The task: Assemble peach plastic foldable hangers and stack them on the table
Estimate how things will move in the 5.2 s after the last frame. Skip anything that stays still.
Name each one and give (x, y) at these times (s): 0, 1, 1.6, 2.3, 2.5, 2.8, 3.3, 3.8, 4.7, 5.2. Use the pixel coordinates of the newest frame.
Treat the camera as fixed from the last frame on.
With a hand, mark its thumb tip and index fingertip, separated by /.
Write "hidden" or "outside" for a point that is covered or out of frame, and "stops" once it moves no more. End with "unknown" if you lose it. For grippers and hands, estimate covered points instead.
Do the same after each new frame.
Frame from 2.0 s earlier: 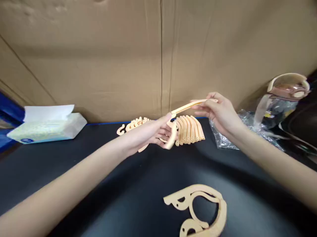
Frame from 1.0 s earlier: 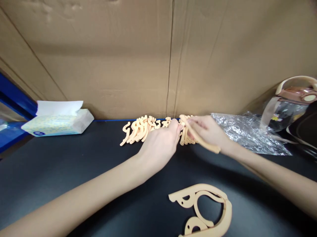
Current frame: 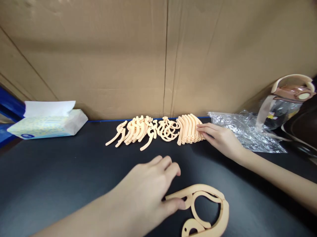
peach hanger hook: (195, 205) (182, 201) (205, 195) (251, 199) (175, 139) (206, 167) (192, 140) (185, 163) hidden hidden
peach notched hanger end piece: hidden hidden (173, 194) (130, 125) hidden hidden hidden hidden hidden hidden
peach grooved hanger arm: (194, 189) (194, 179) (198, 161) (202, 140) (197, 124) (208, 128) (198, 145) (189, 174) (218, 175) (211, 127)
peach grooved hanger arm: (220, 224) (211, 230) (238, 218) (175, 166) (162, 136) (153, 154) (154, 165) (167, 174) (188, 193) (182, 142)
left hand: (181, 197)/(178, 178) (182, 154)/(178, 150) (180, 154)/(175, 173) (142, 113)/(138, 109) (164, 124)/(163, 140) (172, 139)/(174, 153) (177, 140)/(187, 142) (188, 153)/(192, 168) (198, 191)/(185, 201) (182, 146)/(179, 136)
right hand: (203, 133)/(196, 131) (181, 165)/(187, 171) (191, 157)/(190, 162) (207, 123)/(207, 124) (210, 121)/(220, 120) (218, 128)/(219, 127) (206, 159)/(197, 151) (187, 178)/(186, 158) (202, 150)/(196, 162) (201, 121)/(205, 116)

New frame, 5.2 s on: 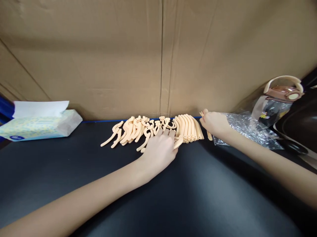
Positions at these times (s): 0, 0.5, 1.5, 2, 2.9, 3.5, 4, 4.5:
peach hanger hook: hidden hidden hidden (165, 147) (159, 123) hidden hidden hidden
peach grooved hanger arm: (207, 126) (200, 127) (198, 127) hidden hidden hidden hidden hidden
peach grooved hanger arm: (178, 142) (171, 140) (151, 135) (185, 133) (205, 118) (178, 115) (196, 119) (205, 111)
peach notched hanger end piece: hidden hidden hidden hidden (236, 163) (144, 138) (164, 107) (116, 126)
right hand: (198, 121)/(201, 116) (197, 124)/(197, 120) (198, 119)/(194, 122) (173, 126)/(173, 124) (197, 102)/(194, 104) (181, 118)/(179, 118) (185, 99)/(186, 114) (206, 111)/(205, 113)

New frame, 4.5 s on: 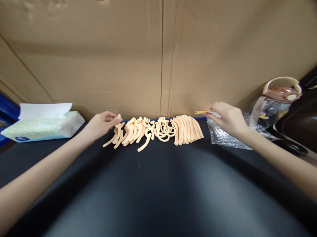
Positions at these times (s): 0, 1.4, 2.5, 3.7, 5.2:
peach grooved hanger arm: (206, 112) (198, 128) hidden hidden hidden
right hand: (206, 112)/(205, 114) (206, 132)/(197, 131) (181, 203)/(172, 166) (185, 201)/(173, 170) (186, 202)/(174, 169)

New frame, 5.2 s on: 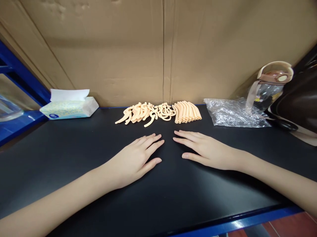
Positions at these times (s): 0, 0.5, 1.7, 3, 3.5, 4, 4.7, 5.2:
peach notched hanger end piece: (152, 118) (152, 118) (152, 118) (152, 121) (151, 127) (150, 127) (135, 142) (148, 145)

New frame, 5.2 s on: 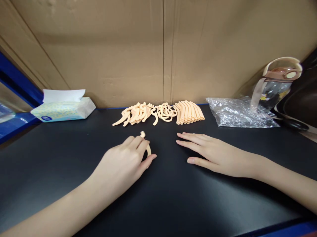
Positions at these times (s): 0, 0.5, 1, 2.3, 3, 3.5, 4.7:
peach notched hanger end piece: (148, 148) (162, 145) (161, 148) (154, 141) (155, 138) (156, 138) (155, 135)
peach notched hanger end piece: (155, 117) (155, 117) (155, 117) (154, 134) (156, 134) (156, 135) (155, 132)
left hand: (154, 151)/(147, 148) (158, 156)/(169, 150) (160, 142)/(160, 128) (145, 140)/(153, 141) (146, 140)/(154, 140) (148, 146)/(155, 141) (147, 147)/(156, 138)
right hand: (188, 163)/(176, 143) (187, 163)/(176, 143) (189, 164)/(177, 144) (166, 137)/(169, 138) (169, 135)/(167, 135) (169, 136)/(167, 138) (170, 130)/(167, 128)

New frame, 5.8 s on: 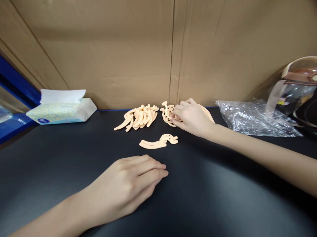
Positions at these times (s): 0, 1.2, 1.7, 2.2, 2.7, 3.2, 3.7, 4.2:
peach hanger hook: (166, 115) (181, 173) (175, 173) (161, 179) (149, 180) (157, 179) stops
left hand: (156, 180)/(170, 177) (175, 214)/(186, 176) (171, 203)/(179, 177) (169, 193)/(164, 182) (163, 198)/(161, 174) (164, 195)/(166, 177) (165, 203)/(170, 171) (160, 170)/(166, 157)
right hand: (172, 116)/(175, 121) (189, 190)/(194, 182) (189, 189)/(189, 183) (190, 186)/(182, 179) (190, 184)/(183, 179) (191, 183)/(184, 180) (192, 182)/(183, 175) (203, 116)/(202, 111)

